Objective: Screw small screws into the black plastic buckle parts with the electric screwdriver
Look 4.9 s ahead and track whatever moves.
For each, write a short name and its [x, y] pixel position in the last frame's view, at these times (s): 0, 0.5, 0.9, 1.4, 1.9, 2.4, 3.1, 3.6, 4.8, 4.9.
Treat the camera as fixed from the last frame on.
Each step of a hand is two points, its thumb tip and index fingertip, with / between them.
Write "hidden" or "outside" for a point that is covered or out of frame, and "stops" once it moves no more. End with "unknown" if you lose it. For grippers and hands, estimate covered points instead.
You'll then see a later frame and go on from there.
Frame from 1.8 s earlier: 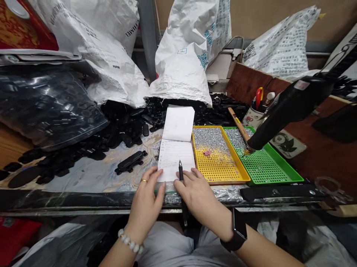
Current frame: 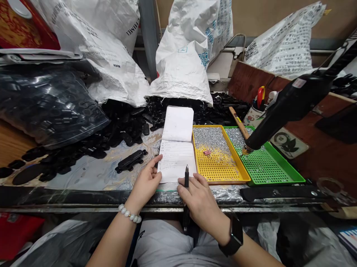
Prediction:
black pen: [186, 197] [196, 133] [190, 134] [174, 165] [190, 167] [191, 171] [190, 172] [192, 159] [191, 126] [190, 127]
left hand: [161, 174]/[162, 157] [161, 174]/[162, 157] [162, 173]/[158, 153] [159, 165]/[155, 153] [159, 163]/[154, 153] [159, 163]/[161, 163] [153, 158]/[162, 162] [160, 165]/[159, 160] [156, 165]/[164, 164] [157, 164]/[165, 164]
right hand: [185, 193]/[177, 193] [198, 132]/[194, 125] [190, 130]/[189, 123] [168, 180]/[165, 164] [188, 170]/[183, 168] [193, 170]/[189, 177] [188, 172]/[186, 176] [191, 157]/[186, 158] [193, 127]/[190, 121] [193, 127]/[190, 120]

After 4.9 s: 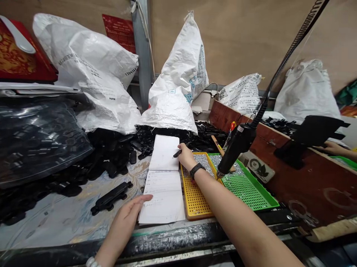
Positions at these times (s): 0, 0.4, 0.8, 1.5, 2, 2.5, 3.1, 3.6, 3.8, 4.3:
black pen: [177, 154] [173, 153] [175, 147] [186, 218] [184, 224] outside [176, 204] [175, 214] [181, 221] [184, 219]
left hand: [143, 198]/[152, 197] [147, 198]/[151, 198] [149, 199]/[152, 198] [150, 194]/[152, 199] [150, 199]/[145, 206] [150, 199]/[146, 207] [145, 195]/[153, 200] [148, 207]/[151, 199] [148, 205]/[148, 192] [148, 204]/[142, 185]
right hand: [181, 154]/[178, 147] [178, 153]/[175, 145] [174, 145]/[175, 142] [184, 216]/[182, 224] [181, 227]/[180, 231] [168, 263]/[156, 259] [180, 207]/[167, 199] [172, 217]/[167, 214] [182, 218]/[175, 222] [183, 220]/[177, 221]

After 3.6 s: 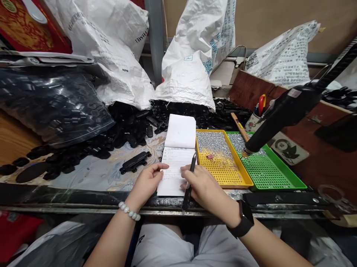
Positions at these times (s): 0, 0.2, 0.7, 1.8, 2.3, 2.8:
black pen: [190, 182] [196, 187] [199, 187] [206, 179] [213, 159] [215, 158]
left hand: [165, 173]/[167, 168] [165, 172]/[164, 162] [165, 171]/[159, 155] [164, 167]/[161, 157] [163, 169]/[160, 157] [164, 167]/[162, 159]
right hand: [187, 183]/[182, 180] [196, 186]/[190, 188] [197, 187]/[192, 187] [204, 179]/[194, 177] [206, 154]/[209, 157] [205, 153]/[208, 150]

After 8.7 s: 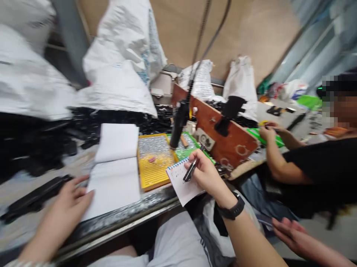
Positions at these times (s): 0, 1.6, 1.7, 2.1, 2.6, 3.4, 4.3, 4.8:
white top-bound paper notebook: [115, 166] [115, 166] [115, 166] [112, 165] [116, 143] [114, 166] stops
black pen: [192, 167] [188, 156] [196, 152] [129, 146] [134, 138] [133, 136] [129, 141] [127, 141]
small spiral notepad: [185, 181] [185, 169] [184, 168] stops
right hand: [189, 162]/[193, 161] [192, 157]/[190, 153] [196, 154]/[194, 151] [134, 147]/[130, 144] [132, 140]/[132, 137] [127, 132]/[131, 134] [131, 140]/[130, 135] [123, 138]/[124, 135]

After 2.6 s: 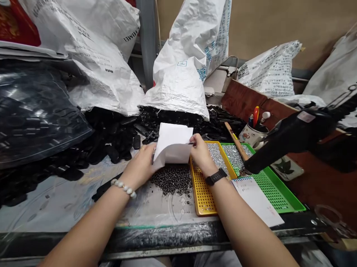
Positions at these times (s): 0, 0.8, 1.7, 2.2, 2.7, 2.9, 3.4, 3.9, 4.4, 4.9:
white top-bound paper notebook: [173, 145] [170, 170] [173, 170] [173, 171] [172, 171] [172, 170] [172, 171] [171, 171] [174, 174] [179, 150]
black pen: [191, 143] [192, 143] [185, 145] [187, 148] [211, 225] [210, 221] [207, 227] [216, 210] [225, 208] [217, 184]
left hand: [160, 163]/[157, 148] [150, 166]/[157, 155] [155, 211]/[155, 179] [158, 226]/[156, 198] [158, 225]/[156, 203] [158, 226]/[156, 202] [159, 226]/[156, 202] [155, 223]/[148, 193] [144, 219]/[158, 205] [162, 142]/[166, 143]
right hand: [189, 146]/[189, 142] [187, 136]/[190, 139] [187, 144]/[186, 139] [184, 144]/[185, 140] [202, 211]/[196, 203] [200, 211]/[194, 207] [210, 225]/[191, 214] [207, 193]/[206, 193] [211, 183]/[213, 186] [207, 173]/[209, 166]

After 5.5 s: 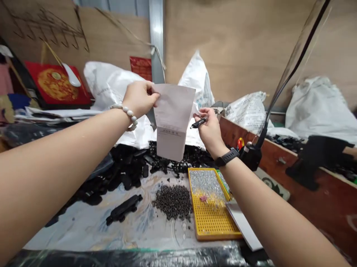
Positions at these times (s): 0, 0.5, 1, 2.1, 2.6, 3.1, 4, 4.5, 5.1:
white top-bound paper notebook: [173, 122] [160, 113] [164, 119] [169, 239] [173, 233] [173, 225] [172, 236] [174, 247] [174, 246]
black pen: [201, 122] [205, 79] [204, 85] outside [194, 184] [183, 184] [218, 247] [229, 255] [226, 262]
left hand: [158, 96]/[158, 99] [133, 23]/[127, 25] [135, 46]/[133, 51] outside outside outside outside outside outside
right hand: [195, 117]/[199, 112] [192, 73]/[198, 65] [195, 83]/[196, 77] outside [197, 184]/[190, 182] [187, 179]/[180, 176] [201, 234]/[204, 228] [209, 240]/[213, 233] [207, 250]/[210, 242]

